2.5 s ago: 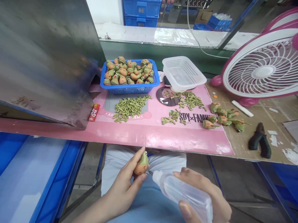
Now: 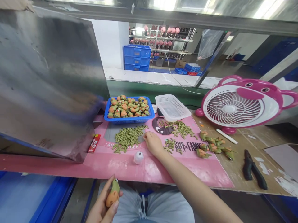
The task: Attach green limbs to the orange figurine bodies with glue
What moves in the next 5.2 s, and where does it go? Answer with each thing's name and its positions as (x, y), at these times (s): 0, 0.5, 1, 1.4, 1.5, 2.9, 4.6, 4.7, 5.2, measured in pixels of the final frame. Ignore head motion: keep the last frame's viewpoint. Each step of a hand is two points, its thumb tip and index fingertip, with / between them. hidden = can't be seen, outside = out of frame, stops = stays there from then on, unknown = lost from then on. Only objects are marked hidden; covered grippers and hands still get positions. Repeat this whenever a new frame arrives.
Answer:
clear plastic glue bottle: (138, 158) (138, 158) (138, 158) (138, 158) (138, 158) (152, 167) hidden hidden hidden
orange and green figurine body: (123, 191) (132, 198) (142, 208) (147, 209) (148, 209) (127, 199) (141, 209) stops
small green limb: hidden (154, 164) (150, 222) (150, 222) outside (127, 186) (146, 197) stops
right hand: (141, 138)/(142, 136) (155, 165)/(153, 166) outside outside outside (151, 172)/(153, 164) unknown

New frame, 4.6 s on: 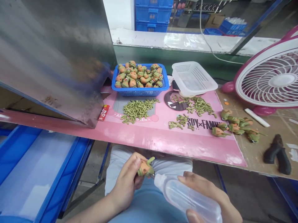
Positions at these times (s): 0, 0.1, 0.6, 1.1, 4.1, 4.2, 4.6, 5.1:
orange and green figurine body: (145, 168) (145, 168) (145, 168) (145, 169) hidden hidden (150, 157) (150, 160)
small green limb: hidden hidden hidden hidden hidden (181, 125) (169, 157) (164, 158)

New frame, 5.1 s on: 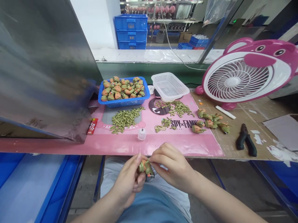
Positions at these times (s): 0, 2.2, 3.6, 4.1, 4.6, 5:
clear plastic glue bottle: (142, 134) (142, 134) hidden (223, 182) (199, 183) (197, 182)
orange and green figurine body: (145, 167) (138, 160) (197, 124) stops
small green limb: (147, 160) (128, 161) hidden hidden hidden hidden
left hand: (145, 152)/(147, 161) (138, 161)/(136, 159) unknown
right hand: (151, 160)/(148, 163) (159, 180)/(156, 161) unknown

